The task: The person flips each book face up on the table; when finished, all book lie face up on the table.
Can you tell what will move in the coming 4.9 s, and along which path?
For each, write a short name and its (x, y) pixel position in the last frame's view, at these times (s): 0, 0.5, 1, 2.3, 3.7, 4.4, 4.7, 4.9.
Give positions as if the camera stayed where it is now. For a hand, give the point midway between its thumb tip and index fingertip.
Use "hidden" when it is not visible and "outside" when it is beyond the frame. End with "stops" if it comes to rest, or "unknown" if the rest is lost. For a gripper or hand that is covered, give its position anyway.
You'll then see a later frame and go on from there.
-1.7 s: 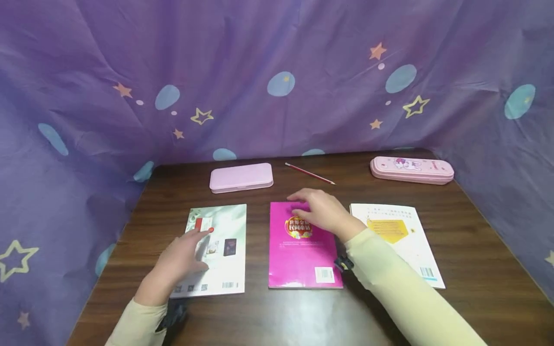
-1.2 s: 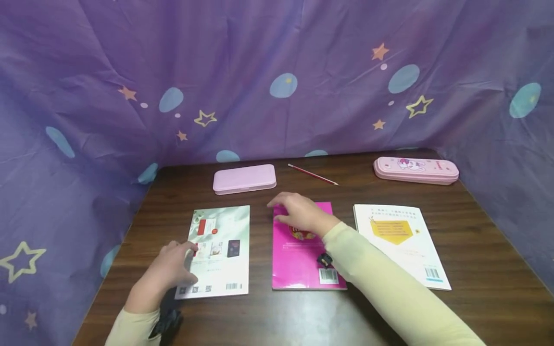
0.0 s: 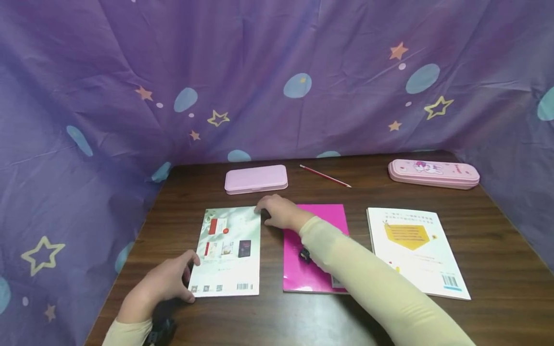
white magazine with dark cover picture: (228, 249) (230, 251) (229, 249) (223, 216) (228, 232) (230, 239) stops
left hand: (206, 280) (206, 279) (208, 279) (187, 246) (188, 243) (196, 263) (200, 264) (202, 254)
right hand: (268, 216) (268, 215) (265, 206) (280, 189) (275, 208) (276, 217) (276, 219) (276, 224)

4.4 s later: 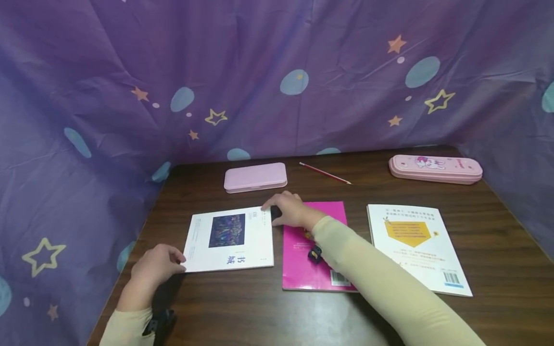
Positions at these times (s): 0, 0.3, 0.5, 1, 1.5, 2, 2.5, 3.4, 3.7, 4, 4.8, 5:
left hand: (195, 263) (199, 263) (201, 254) (208, 226) (208, 218) (208, 219) (204, 226) (196, 243) (196, 248) (199, 252) (206, 261) (206, 262)
right hand: (275, 216) (276, 218) (276, 223) (274, 245) (275, 257) (276, 256) (279, 248) (280, 228) (280, 223) (280, 217) (275, 208) (273, 208)

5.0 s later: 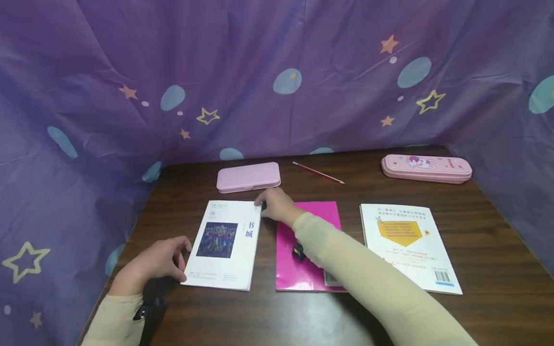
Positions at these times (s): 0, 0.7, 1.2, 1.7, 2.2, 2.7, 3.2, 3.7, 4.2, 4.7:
left hand: (198, 264) (206, 251) (245, 241) (277, 256) (291, 271) (289, 275) (288, 275) (285, 275) (281, 272) (277, 265)
right hand: (267, 208) (278, 207) (318, 207) (341, 206) (343, 209) (342, 209) (344, 209) (346, 208) (348, 206) (352, 201)

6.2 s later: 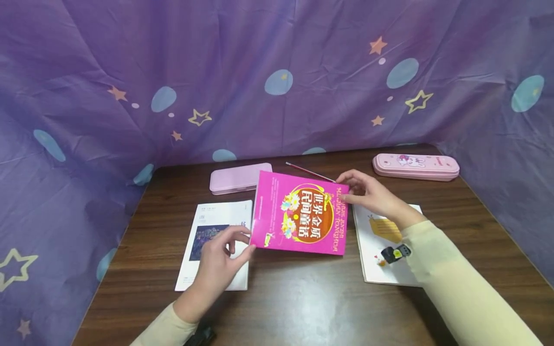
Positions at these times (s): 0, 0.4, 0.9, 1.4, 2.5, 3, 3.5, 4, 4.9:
magenta book: (299, 213) (304, 219) (306, 235) (305, 240) stops
left hand: (262, 238) (269, 246) (272, 258) (278, 272) (269, 242) (268, 228) (270, 229) (270, 239) (270, 255)
right hand: (344, 188) (345, 192) (340, 206) (333, 208) (344, 227) (349, 243) (352, 246) (351, 238) (347, 219)

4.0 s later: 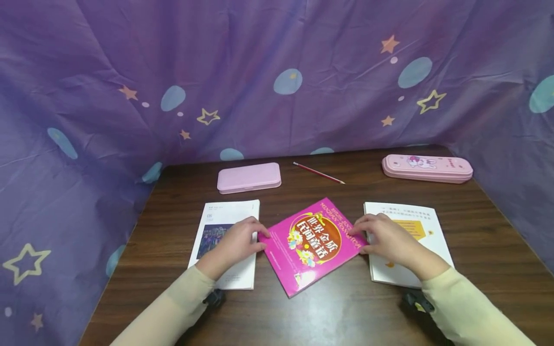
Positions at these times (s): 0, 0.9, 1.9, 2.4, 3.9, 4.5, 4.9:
left hand: (277, 239) (277, 255) (284, 273) (289, 272) (379, 271) stops
right hand: (359, 240) (355, 221) (338, 205) (340, 207) (439, 216) stops

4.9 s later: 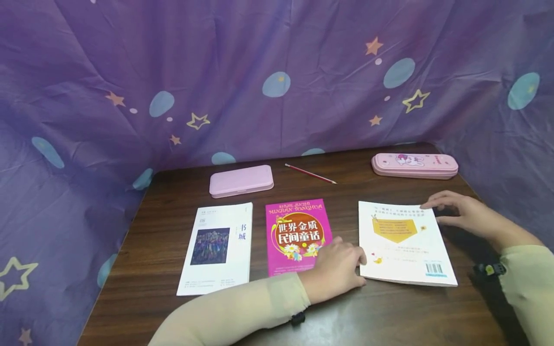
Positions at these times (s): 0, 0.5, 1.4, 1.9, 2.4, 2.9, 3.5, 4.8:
white book with orange cartoon: (403, 241) (406, 233) (400, 218) (394, 232) (394, 242) stops
left hand: (370, 271) (371, 261) (369, 251) (365, 254) (371, 269) (369, 265) (347, 223) (353, 244)
right hand: (431, 214) (437, 200) (434, 181) (421, 204) (413, 211) (414, 218) (434, 252) (431, 221)

